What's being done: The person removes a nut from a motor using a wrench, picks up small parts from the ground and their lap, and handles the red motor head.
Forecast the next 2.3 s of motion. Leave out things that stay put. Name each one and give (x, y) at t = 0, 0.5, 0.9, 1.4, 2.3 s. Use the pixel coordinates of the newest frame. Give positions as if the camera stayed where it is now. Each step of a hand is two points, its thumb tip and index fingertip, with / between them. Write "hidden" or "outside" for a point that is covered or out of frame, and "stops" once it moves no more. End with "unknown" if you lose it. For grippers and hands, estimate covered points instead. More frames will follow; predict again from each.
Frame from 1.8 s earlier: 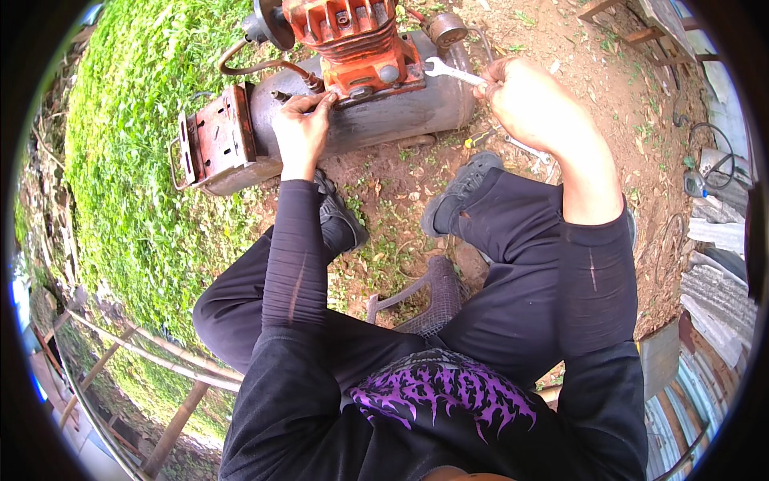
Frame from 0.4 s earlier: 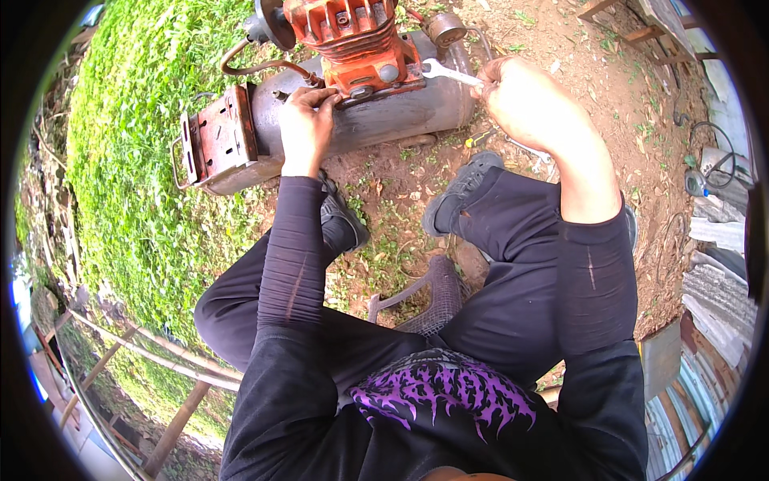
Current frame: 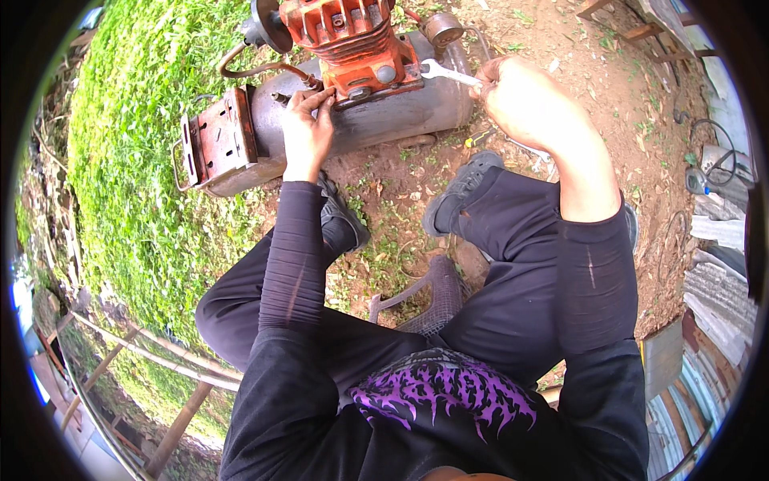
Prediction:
left hand: (331, 100)/(331, 91) (330, 99)/(324, 89) (331, 99)/(322, 92) (336, 99)/(322, 89) (333, 98)/(311, 88)

